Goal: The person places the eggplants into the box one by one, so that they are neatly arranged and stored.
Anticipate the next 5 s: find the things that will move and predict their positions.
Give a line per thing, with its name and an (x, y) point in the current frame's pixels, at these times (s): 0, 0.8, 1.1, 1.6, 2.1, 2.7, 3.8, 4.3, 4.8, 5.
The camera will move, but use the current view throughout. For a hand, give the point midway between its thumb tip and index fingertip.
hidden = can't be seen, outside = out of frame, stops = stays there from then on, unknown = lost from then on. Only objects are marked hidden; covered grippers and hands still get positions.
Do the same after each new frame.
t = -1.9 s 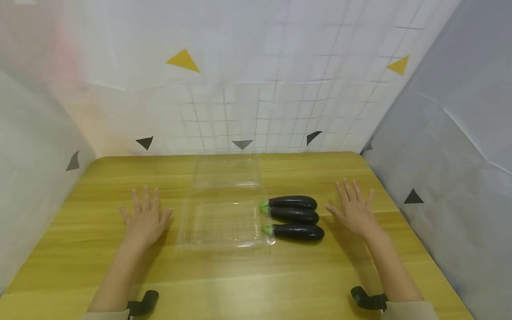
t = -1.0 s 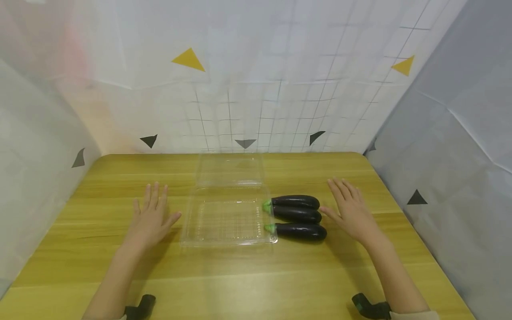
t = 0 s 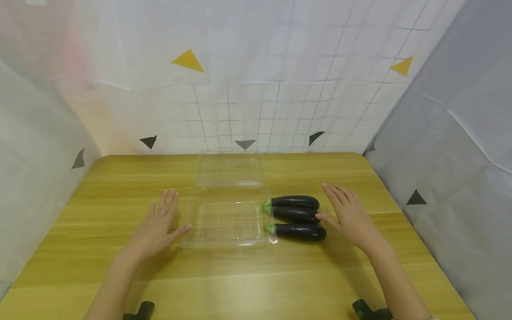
dark purple eggplant: (297, 231) (297, 231) (297, 231) (297, 231) (297, 232) (299, 235) (319, 209) (303, 205) (291, 202) (285, 202)
left hand: (189, 210) (199, 220) unknown
right hand: (325, 200) (319, 206) (317, 211) (313, 223) (310, 235) (314, 237) (336, 215) (319, 210) (306, 207) (301, 207)

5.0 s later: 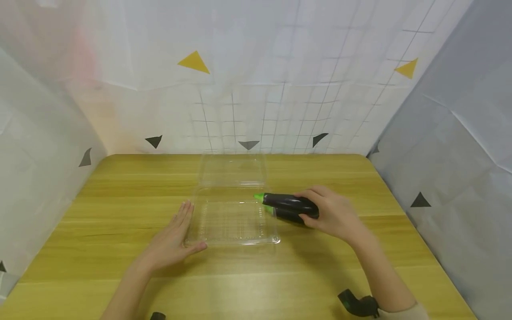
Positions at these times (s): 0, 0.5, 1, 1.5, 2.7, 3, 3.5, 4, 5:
dark purple eggplant: (288, 203) (275, 200) (259, 200) (245, 201) (237, 204) stops
right hand: (303, 207) (291, 204) (274, 203) (261, 204) (249, 205) (250, 204) (249, 201) (268, 203) (299, 210)

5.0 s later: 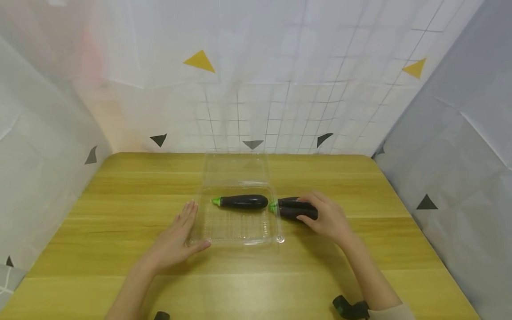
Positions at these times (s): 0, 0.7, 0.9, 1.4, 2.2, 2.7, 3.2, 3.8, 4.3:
dark purple eggplant: (298, 213) (298, 213) (299, 213) (299, 215) (307, 219) (312, 210) (307, 206) (297, 203) (287, 201)
right hand: (303, 210) (307, 213) (308, 215) (311, 220) (322, 223) (327, 215) (321, 212) (312, 209) (302, 206)

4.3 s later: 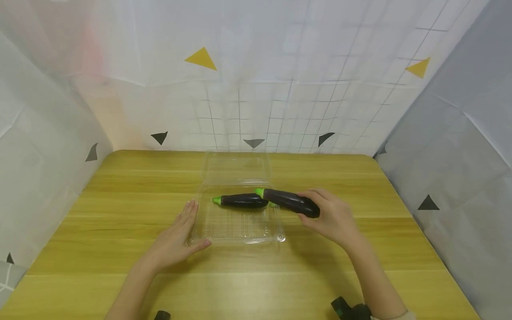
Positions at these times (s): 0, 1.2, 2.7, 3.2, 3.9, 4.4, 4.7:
dark purple eggplant: (289, 201) (264, 200) (241, 215) stops
right hand: (304, 206) (279, 204) (253, 216) (253, 214) (260, 214) (269, 213) (280, 211)

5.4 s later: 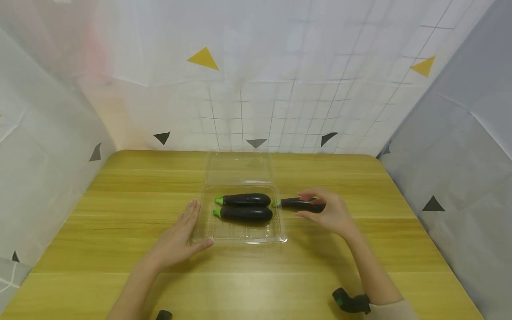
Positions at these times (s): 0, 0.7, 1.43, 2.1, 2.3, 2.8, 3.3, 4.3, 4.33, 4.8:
dark purple eggplant: (302, 204) (302, 204) (302, 204) (303, 203) (303, 203) (308, 198) (308, 190) (291, 191) (291, 191) (283, 191)
right hand: (303, 206) (311, 205) (314, 204) (317, 205) (317, 206) (322, 203) (324, 197) (308, 197) (307, 197) (300, 197)

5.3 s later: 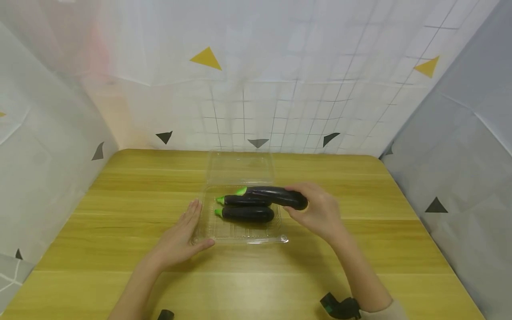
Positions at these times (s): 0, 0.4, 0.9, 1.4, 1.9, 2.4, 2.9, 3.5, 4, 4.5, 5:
dark purple eggplant: (274, 195) (252, 210) (246, 220) (245, 226) (244, 228) stops
right hand: (291, 200) (269, 213) (263, 221) (262, 227) (263, 225) (272, 210) (274, 208) (276, 208) (279, 203) (279, 193) (281, 191)

